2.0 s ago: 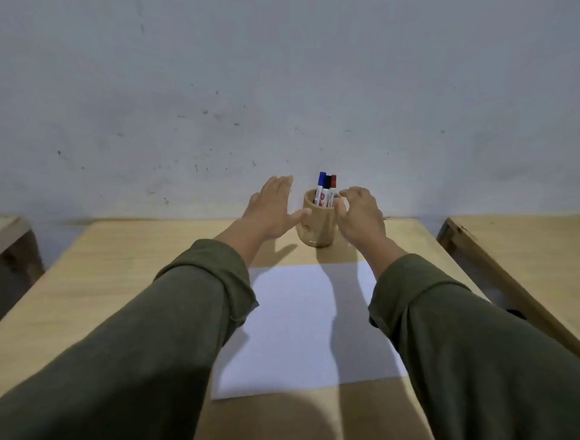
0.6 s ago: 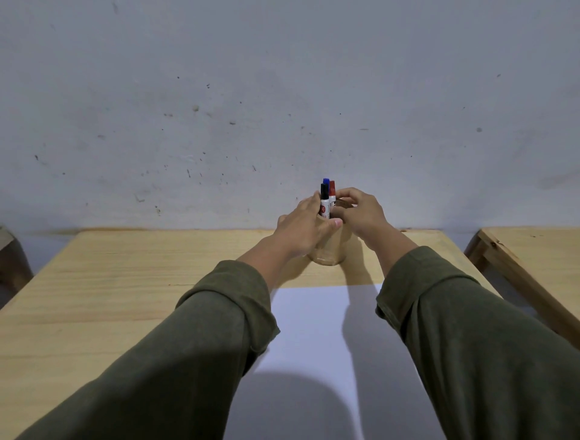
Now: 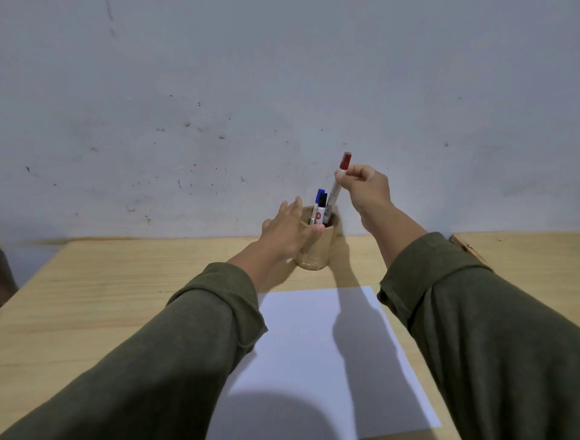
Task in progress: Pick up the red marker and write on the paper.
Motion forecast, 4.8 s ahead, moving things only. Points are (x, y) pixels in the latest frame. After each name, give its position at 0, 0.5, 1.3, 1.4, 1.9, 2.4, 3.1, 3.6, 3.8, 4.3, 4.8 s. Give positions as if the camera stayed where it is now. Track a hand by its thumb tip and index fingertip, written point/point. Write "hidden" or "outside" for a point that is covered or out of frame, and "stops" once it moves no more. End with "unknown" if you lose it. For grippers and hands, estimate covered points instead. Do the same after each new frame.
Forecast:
red marker: (336, 189) (308, 231) (297, 265) (298, 260) (307, 266) (281, 285) (274, 292) (258, 287) (257, 287) (256, 288) (266, 287)
red marker cap: (345, 161) (304, 174) (240, 250) (230, 261) (178, 266) hidden hidden (169, 311) stops
left hand: (322, 221)/(298, 195) (304, 181)/(309, 174) (229, 252)/(238, 257) (223, 249)/(238, 263) (168, 254)/(190, 277) (163, 306)/(162, 303) (186, 321)/(177, 303) (211, 366)/(209, 334) (211, 367)/(209, 335) (213, 367)/(209, 334) (211, 362)/(205, 331)
right hand: (337, 172)/(340, 170) (305, 202)/(300, 197) (255, 265)/(247, 256) (251, 258)/(243, 259) (273, 259)/(264, 262) (255, 277)/(247, 282) (241, 294)/(240, 291) (231, 297)/(230, 303) (230, 298)/(231, 305) (229, 299)/(232, 305) (237, 292)/(236, 301)

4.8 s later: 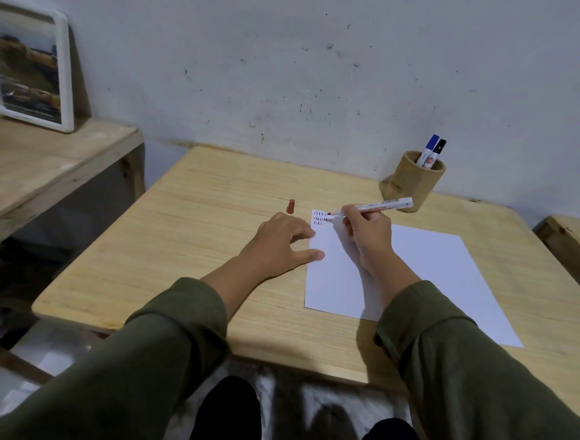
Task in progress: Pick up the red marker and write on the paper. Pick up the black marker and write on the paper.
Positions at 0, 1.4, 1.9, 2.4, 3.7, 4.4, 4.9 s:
red marker: (372, 208) (427, 165) (428, 161) (432, 157) (484, 119) (451, 149) (443, 149)
red marker cap: (291, 207) (355, 164) (361, 166) (367, 158) (512, 96) (457, 138) (449, 138)
left hand: (323, 251)/(314, 231) (347, 163)/(350, 159) (354, 168)/(357, 166) (358, 157)/(364, 159) (438, 173)/(399, 140) (436, 170)/(407, 145) (437, 170)/(407, 145)
right hand: (345, 207)/(341, 215) (379, 163)/(377, 167) (376, 164)/(371, 169) (379, 155)/(375, 161) (463, 127)/(458, 136) (436, 155)/(440, 158) (424, 151)/(428, 150)

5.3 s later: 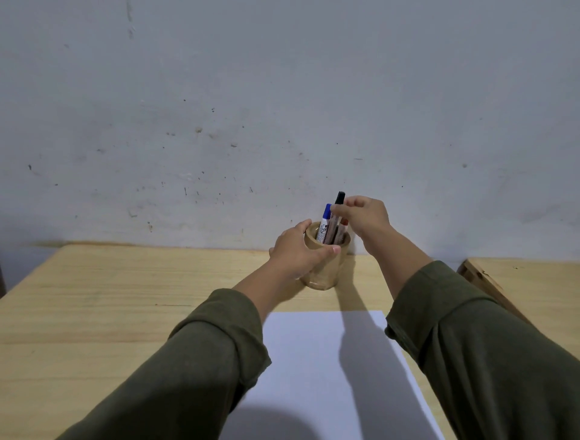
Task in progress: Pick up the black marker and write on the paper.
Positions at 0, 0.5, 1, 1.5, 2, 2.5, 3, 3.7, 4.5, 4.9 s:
black marker: (334, 218) (338, 179) (268, 299) (223, 319) (264, 277) (258, 285) (278, 308) (261, 325) (256, 316) (252, 316)
black marker cap: (340, 198) (350, 127) (266, 227) (189, 243) (201, 251) (197, 264) (131, 304) (160, 334) stops
left hand: (340, 244)/(309, 217) (304, 194)/(291, 184) (272, 206)/(282, 208) (195, 217)/(207, 234) (201, 234)/(218, 236) (188, 240)/(207, 262) (148, 300)/(148, 298) (178, 321)/(166, 304) (213, 391)/(213, 355) (214, 393)/(214, 355)
right hand: (331, 207)/(337, 208) (345, 139)/(340, 140) (269, 239)/(287, 228) (236, 274)/(211, 264) (252, 246)/(246, 242) (245, 263)/(238, 260) (274, 278)/(265, 280) (256, 298)/(250, 298) (244, 307)/(236, 320) (239, 310)/(238, 321)

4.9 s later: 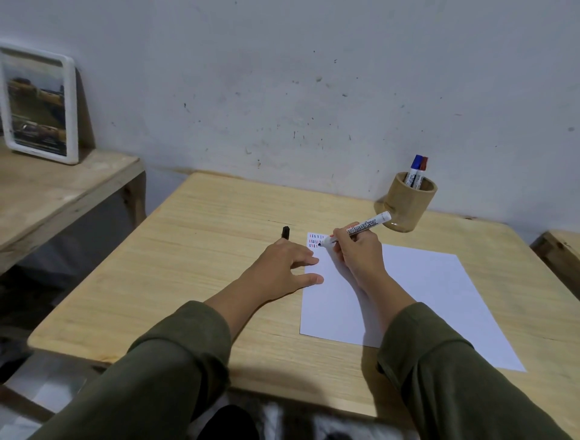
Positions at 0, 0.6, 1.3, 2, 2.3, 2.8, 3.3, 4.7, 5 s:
black marker: (356, 230) (357, 229) (379, 221) (403, 205) (406, 204) (405, 201) (388, 191) (442, 157) (432, 171)
black marker cap: (285, 233) (285, 233) (285, 235) (345, 198) (355, 198) (361, 198) (344, 180) (462, 134) (442, 155)
left hand: (322, 279)/(317, 259) (321, 279)/(317, 258) (291, 236)/(298, 232) (337, 199)/(344, 192) (349, 198)/(355, 191) (353, 197)/(359, 192) (335, 182)/(346, 177) (427, 187)/(395, 166) (426, 187)/(397, 168)
right hand: (338, 229)/(334, 240) (340, 231)/(334, 241) (356, 214)/(356, 217) (377, 196)/(378, 200) (378, 196)/(378, 199) (379, 191)/(375, 198) (380, 184)/(377, 181) (443, 151)/(444, 152) (429, 167)/(429, 174)

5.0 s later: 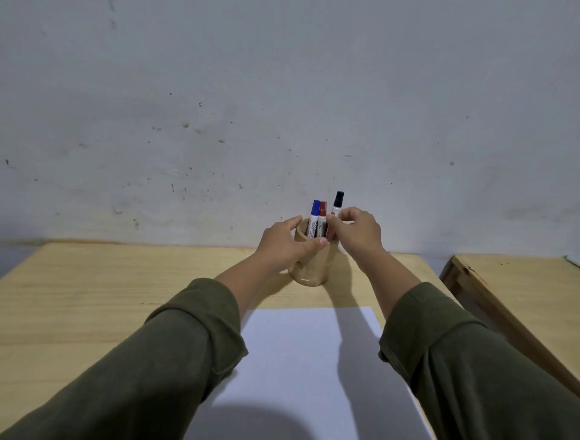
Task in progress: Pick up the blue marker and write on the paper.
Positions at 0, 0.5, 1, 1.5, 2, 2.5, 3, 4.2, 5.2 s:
blue marker: (314, 220) (314, 220) (312, 219) (316, 215) (311, 195) (228, 338) (231, 317) (284, 305) (273, 314)
black marker cap: (339, 199) (335, 213) stops
blue marker cap: (315, 208) (315, 208) (314, 208) (321, 199) (327, 146) (215, 265) (173, 265) (140, 299) (151, 328)
left hand: (326, 238)/(299, 214) (324, 239)/(300, 214) (325, 238)/(302, 214) (325, 238)/(299, 214) (277, 179)/(278, 175) (224, 251)/(234, 243) (176, 248)/(194, 241) (157, 291)/(155, 293) (182, 354)/(170, 325)
right hand: (329, 212)/(332, 219) (320, 215)/(324, 187) (307, 214)/(313, 203) (312, 208)/(320, 209) (319, 162)/(313, 170) (220, 280)/(214, 281) (206, 323)/(192, 277) (254, 286)/(252, 285) (241, 308)/(242, 300)

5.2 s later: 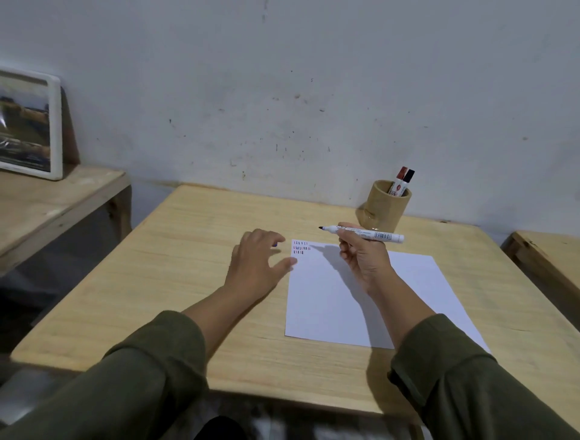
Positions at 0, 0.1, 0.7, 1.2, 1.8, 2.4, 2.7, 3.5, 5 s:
blue marker: (363, 234) (359, 234) (341, 237) (341, 237) (351, 236) (356, 236) (379, 205) (381, 194) (369, 188)
blue marker cap: (274, 237) (273, 239) (273, 239) (273, 239) (273, 239) (274, 234) (302, 198) (335, 193) (366, 142)
left hand: (293, 257)/(282, 239) (300, 271)/(293, 251) (303, 280)/(299, 263) (302, 280)/(298, 264) (301, 279)/(297, 263) (274, 235)/(280, 231) (295, 198)/(303, 192) (329, 193)/(333, 187) (363, 146)/(381, 131)
right hand: (336, 231)/(338, 225) (333, 232)/(333, 230) (321, 241)/(316, 247) (320, 241)/(316, 249) (329, 237)/(325, 243) (333, 233)/(331, 238) (352, 198)/(352, 201) (352, 191)/(352, 192) (367, 191)/(365, 190)

